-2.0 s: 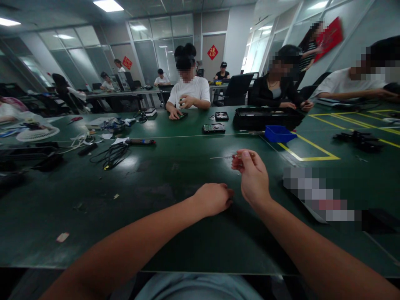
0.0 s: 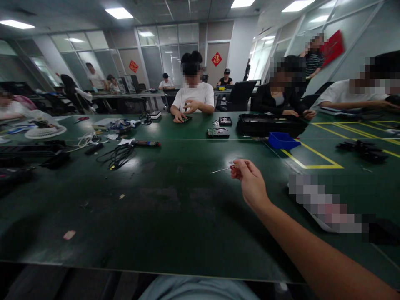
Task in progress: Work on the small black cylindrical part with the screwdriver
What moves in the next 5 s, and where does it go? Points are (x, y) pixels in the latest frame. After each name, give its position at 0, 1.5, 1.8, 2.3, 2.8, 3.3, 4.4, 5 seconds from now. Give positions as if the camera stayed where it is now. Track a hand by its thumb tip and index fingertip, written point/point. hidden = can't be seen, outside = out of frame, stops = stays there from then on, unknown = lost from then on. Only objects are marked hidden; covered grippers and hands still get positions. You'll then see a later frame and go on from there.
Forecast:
red-handled screwdriver: (229, 167) (228, 170) (229, 171) (231, 179) (223, 174) stops
black cylindrical part with silver rim: hidden hidden (150, 160) (200, 184) (199, 183) stops
right hand: (238, 160)/(234, 163) (235, 161)/(230, 165) (234, 161)/(229, 166) (232, 163)/(230, 174) (228, 166)/(224, 170) (228, 166)/(225, 169) (229, 167)/(221, 167) (230, 164)/(225, 169)

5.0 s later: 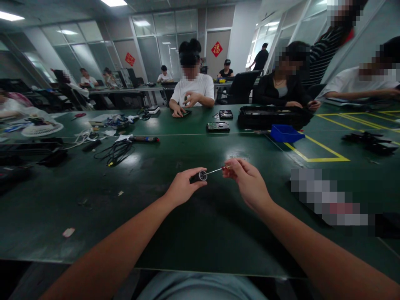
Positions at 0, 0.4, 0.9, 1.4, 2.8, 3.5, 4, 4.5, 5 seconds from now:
right hand: (230, 159)/(225, 163) (236, 156)/(229, 162) (225, 163)/(228, 173) (227, 165)/(223, 171) (226, 167)/(223, 165) (230, 159)/(226, 165) (229, 160)/(226, 165) (223, 166)/(224, 169) (226, 164)/(220, 169)

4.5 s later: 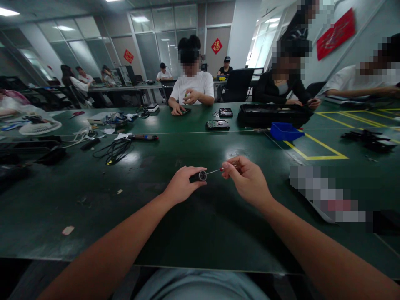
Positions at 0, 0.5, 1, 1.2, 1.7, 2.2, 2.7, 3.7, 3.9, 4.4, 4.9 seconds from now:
right hand: (223, 164)/(223, 168) (225, 162)/(219, 167) (225, 163)/(218, 166) (225, 164)/(219, 165) (225, 163)/(218, 163) (226, 161)/(221, 164) (227, 161)/(219, 167) (233, 154)/(228, 162) (231, 157)/(227, 163) (223, 165)/(220, 168) (224, 163)/(221, 168)

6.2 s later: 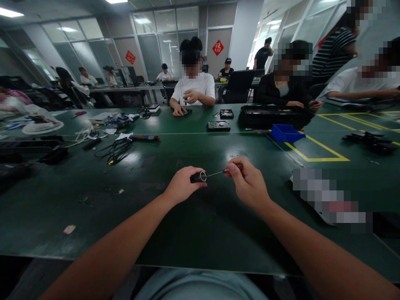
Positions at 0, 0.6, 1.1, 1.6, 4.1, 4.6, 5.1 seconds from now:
black cylindrical part with silver rim: (199, 177) (200, 177) (197, 172) (204, 200) hidden hidden hidden
black cylindrical part with silver rim: hidden hidden hidden hidden hidden (130, 161) (207, 184)
small metal insert: hidden hidden (206, 195) (206, 210) hidden hidden hidden
left hand: (205, 185)/(206, 173) (205, 185)/(206, 173) (203, 178)/(202, 169) (212, 202)/(215, 200) unknown
right hand: (229, 164)/(226, 168) (230, 164)/(227, 168) (231, 162)/(228, 166) (230, 161)/(228, 166) (225, 163)/(224, 168) (224, 165)/(222, 167) (236, 154)/(234, 165)

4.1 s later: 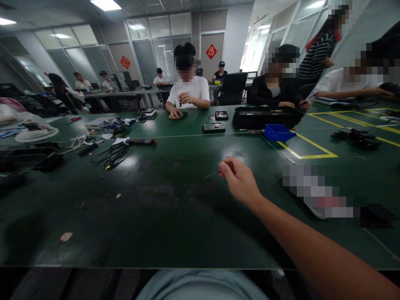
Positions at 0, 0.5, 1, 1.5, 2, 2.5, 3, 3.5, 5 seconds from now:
black cylindrical part with silver rim: hidden (126, 165) (203, 184) (199, 182) (196, 181) stops
right hand: (220, 164)/(219, 168) (219, 165)/(217, 168) (230, 154)/(228, 166) (227, 158)/(224, 163) (215, 174)/(223, 178) (221, 168)/(216, 174) (219, 169)/(214, 166) (226, 158)/(224, 163) (220, 168)/(217, 172)

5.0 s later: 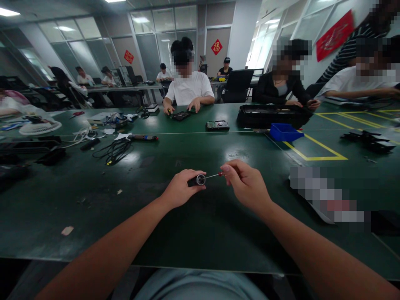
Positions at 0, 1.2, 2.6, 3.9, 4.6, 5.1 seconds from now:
red-handled screwdriver: (221, 173) (225, 165) (230, 160) (228, 163) stops
black cylindrical part with silver rim: (198, 180) (197, 178) (201, 230) hidden hidden hidden
small metal insert: hidden (205, 219) (206, 237) hidden hidden hidden
left hand: (204, 188)/(207, 174) (203, 184)/(205, 170) (205, 247)/(209, 238) unknown
right hand: (224, 167)/(220, 171) (233, 156)/(229, 161) (242, 153)/(236, 156) (238, 154)/(232, 158) stops

